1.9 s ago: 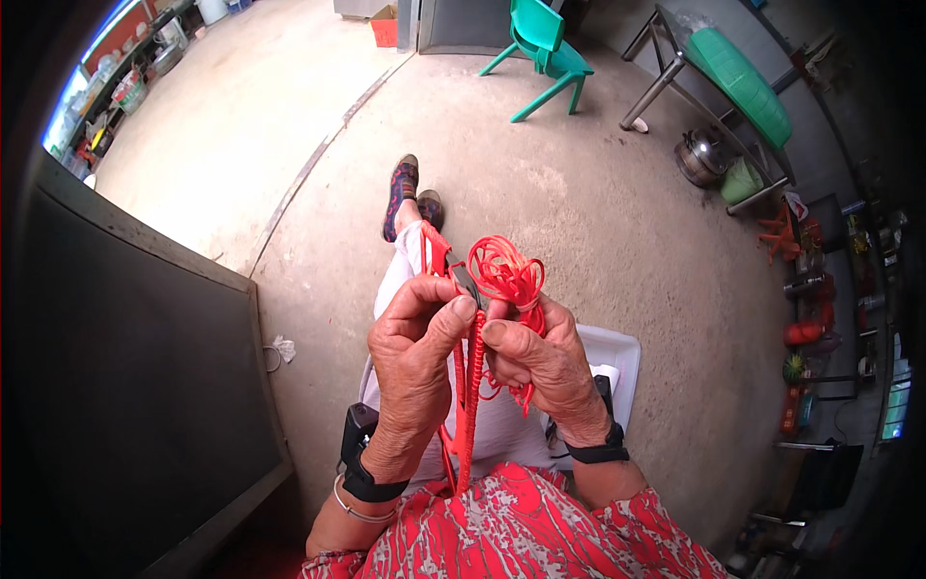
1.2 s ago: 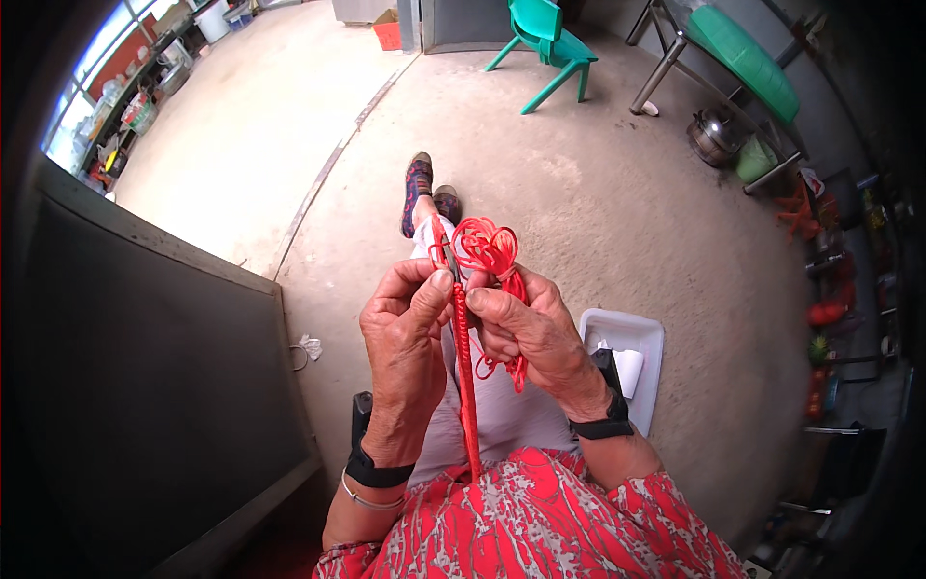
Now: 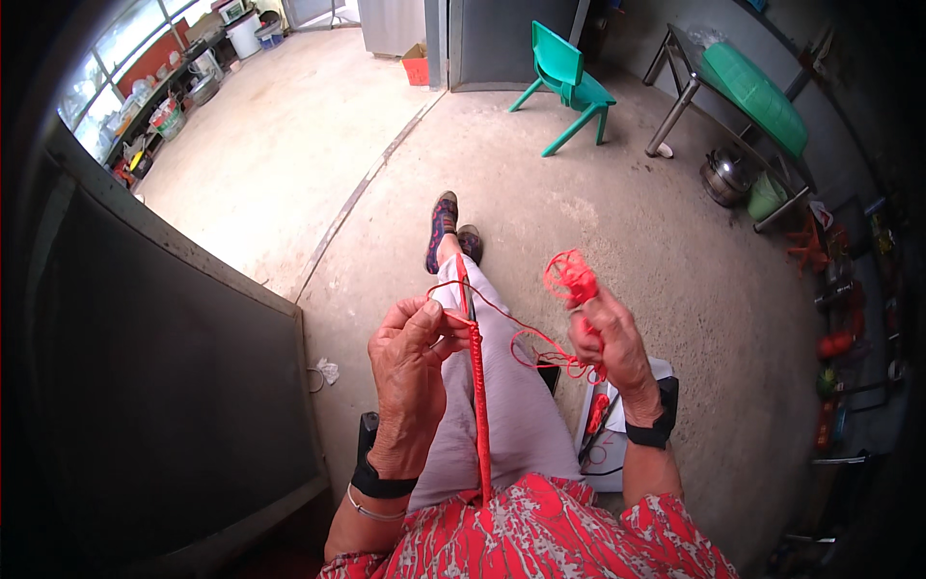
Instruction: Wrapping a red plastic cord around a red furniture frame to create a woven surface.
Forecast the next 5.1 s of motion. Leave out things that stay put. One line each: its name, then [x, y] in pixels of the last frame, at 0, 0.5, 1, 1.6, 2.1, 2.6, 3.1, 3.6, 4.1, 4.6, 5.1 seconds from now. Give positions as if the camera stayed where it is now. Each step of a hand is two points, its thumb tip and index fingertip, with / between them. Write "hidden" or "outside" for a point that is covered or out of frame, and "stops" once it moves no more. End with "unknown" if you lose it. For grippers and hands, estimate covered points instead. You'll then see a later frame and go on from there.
red plastic cord bundle: [576, 287] [455, 334] [428, 317] [652, 213] [817, 287] [557, 309] [588, 305] [605, 308] [602, 289] [444, 290] [470, 296]
red hanger-shaped frame: [479, 376] [479, 376] [479, 376] [479, 376] [497, 386] [503, 381] [512, 374] [510, 373] [500, 381] [489, 391] [489, 391]
left hand: [432, 305]/[438, 305] [413, 327]/[407, 323] [406, 310]/[394, 308] [397, 292]/[395, 286] [479, 325]/[504, 324] [514, 318]/[535, 325] [524, 321]/[550, 320] [523, 314]/[552, 317] [511, 320]/[529, 327] [444, 301]/[410, 267] [477, 323]/[478, 312]
right hand: [591, 304]/[569, 304] [469, 348]/[476, 332] [489, 321]/[495, 304] [670, 174]/[653, 184] [836, 265]/[827, 269] [547, 334]/[529, 335] [559, 332]/[552, 325] [606, 333]/[621, 352] [597, 317]/[600, 328] [475, 285]/[465, 271] [503, 322]/[499, 304]

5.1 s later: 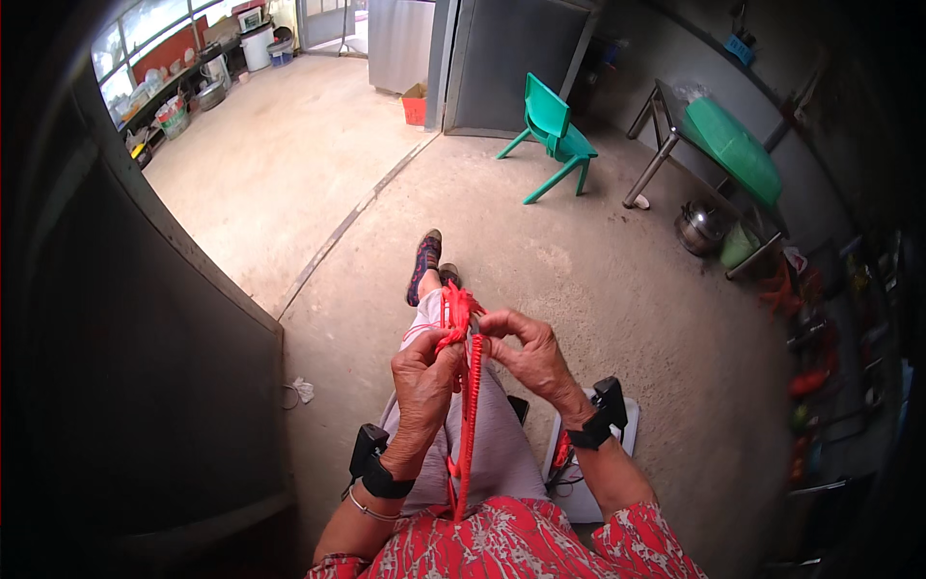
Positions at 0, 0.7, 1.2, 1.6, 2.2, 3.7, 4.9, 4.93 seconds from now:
red plastic cord bundle: [454, 318] [640, 237] [709, 293] [544, 315] [421, 386] [425, 329] [758, 286] [748, 290]
red hanger-shaped frame: [467, 402] [467, 411] [469, 407] [474, 403] [468, 440] [450, 407] [493, 405] [494, 403]
left hand: [459, 343]/[460, 334] [469, 346]/[486, 341] [480, 352]/[490, 345] [487, 349]/[496, 345] [477, 370]/[482, 345] [398, 321]/[397, 326] [510, 351]/[521, 345] [510, 349]/[520, 343]
right hand: [482, 344]/[479, 328] [669, 219]/[645, 212] [703, 306]/[694, 298] [531, 334]/[533, 348] [440, 409]/[431, 384] [480, 317]/[482, 298] [775, 265]/[767, 266] [760, 267]/[751, 268]

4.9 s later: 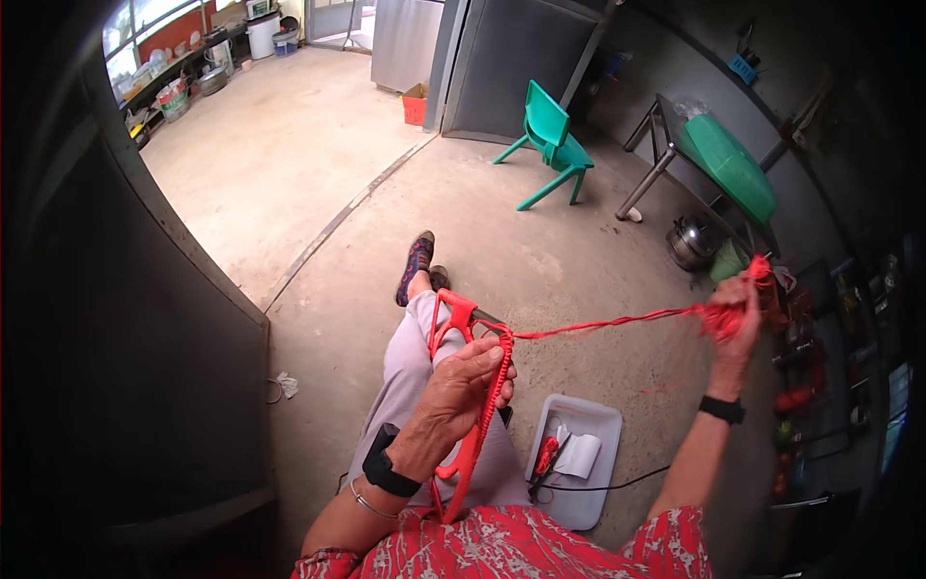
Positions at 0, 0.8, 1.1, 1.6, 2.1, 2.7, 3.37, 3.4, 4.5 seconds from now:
red plastic cord bundle: [738, 300] [548, 322] [621, 336] [630, 373] [510, 268] [449, 312] [487, 316] [503, 302] [548, 311]
red hanger-shaped frame: [479, 402] [475, 401] [475, 401] [467, 401] [453, 403] [457, 398] [458, 407] [458, 407] [466, 409]
left hand: [497, 348]/[507, 342] [500, 347]/[508, 342] [489, 328]/[511, 343] [485, 324]/[495, 338] [445, 317]/[428, 299] [444, 334]/[450, 332] [442, 333]/[445, 328] [447, 335]/[451, 331] [487, 336]/[498, 346]
right hand: [751, 278]/[742, 279] [548, 341]/[544, 339] [617, 352]/[613, 352] [634, 379]/[624, 379] [530, 277]/[523, 264] [480, 330]/[482, 321] [504, 326]/[499, 301] [519, 310]/[515, 283] [547, 321]/[544, 337]

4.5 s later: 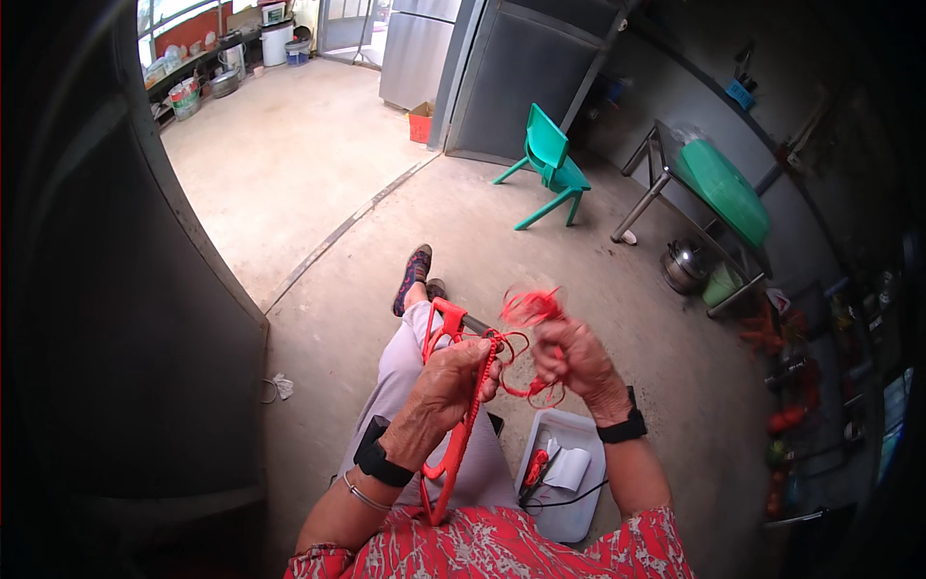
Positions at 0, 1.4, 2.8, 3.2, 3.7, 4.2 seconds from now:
red plastic cord bundle: [541, 318] [613, 297] [739, 299] [730, 330] [661, 376] [614, 397]
red hanger-shaped frame: [462, 408] [462, 412] [436, 414] [438, 411] [435, 409] [430, 412]
left hand: [484, 340]/[494, 350] [496, 343]/[503, 353] [441, 309]/[448, 316] [435, 307]/[443, 317] stops
right hand: [540, 328]/[537, 343] [610, 322]/[591, 310] [766, 271]/[760, 274] [747, 314]/[735, 316] [677, 368]/[669, 366] [625, 403]/[623, 388]

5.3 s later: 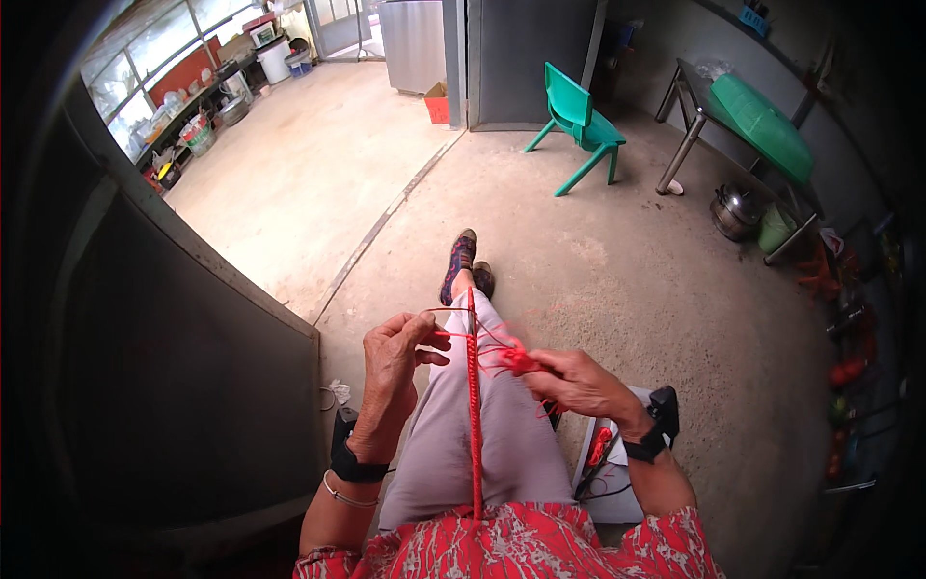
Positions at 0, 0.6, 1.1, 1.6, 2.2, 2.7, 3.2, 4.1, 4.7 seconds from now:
red plastic cord bundle: [519, 360] [460, 333] [602, 248] [796, 352] [557, 320] [606, 313] [657, 318] [517, 257] [471, 311]
red hanger-shaped frame: [475, 402] [475, 402] [475, 402] [495, 400] [496, 400] [497, 396] [504, 398] [481, 397] [486, 401]
left hand: [426, 314]/[437, 330] [421, 312]/[427, 325] [408, 296]/[428, 300] [497, 343]/[511, 347] [509, 346]/[522, 348] [515, 345]/[528, 344] [534, 354]/[536, 357] [441, 303]/[443, 291] [472, 333]/[470, 338]
right hand: [536, 367]/[530, 369] [489, 328]/[489, 321] [618, 222]/[599, 237] [793, 324]/[792, 324] [549, 339]/[535, 346] [590, 333]/[600, 353] [636, 353]/[643, 371] [533, 280]/[533, 264] [498, 322]/[498, 319]

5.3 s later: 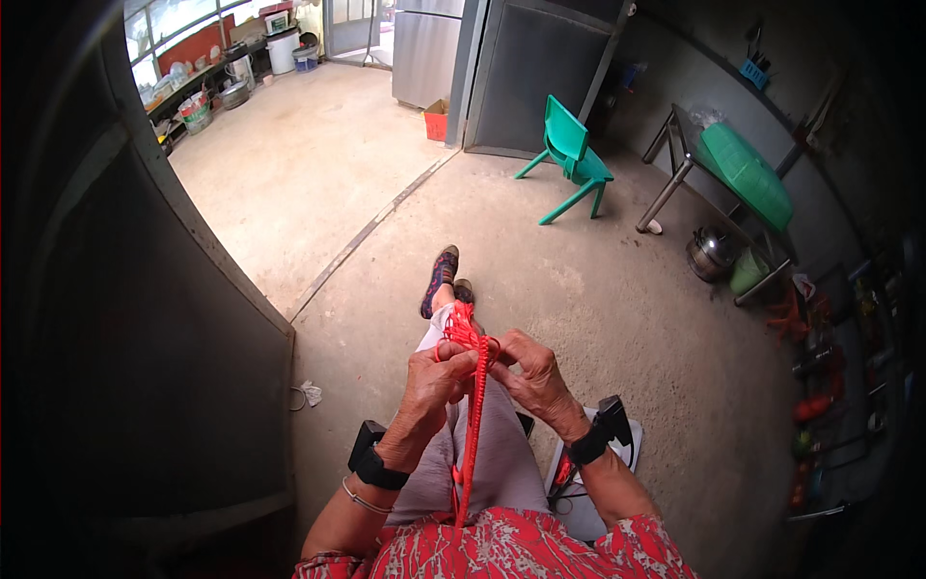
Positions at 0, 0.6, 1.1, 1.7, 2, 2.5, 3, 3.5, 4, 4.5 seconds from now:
red plastic cord bundle: [464, 330] [776, 297] [612, 370] [582, 339] [578, 347] [567, 346] [593, 327] [460, 370] [439, 340] [456, 301]
red hanger-shaped frame: [473, 411] [469, 418] [477, 411] [498, 398] [498, 400] [493, 407] [471, 398] [455, 404] stops
left hand: [474, 352]/[476, 355] [479, 349]/[497, 356] [492, 360]/[505, 365] [531, 378]/[536, 378] [537, 379]/[539, 374] [523, 363]/[499, 331] [456, 314]/[461, 327] [430, 347]/[437, 359] [404, 318]/[406, 327] [398, 297]/[408, 304]
right hand: [494, 361]/[493, 345] [792, 284]/[777, 279] [618, 356]/[610, 355] [580, 348]/[574, 358] [571, 369]/[548, 362] [557, 363]/[543, 354] [587, 335]/[585, 318] [452, 376]/[456, 362] [487, 329]/[484, 317] [474, 286]/[461, 280]

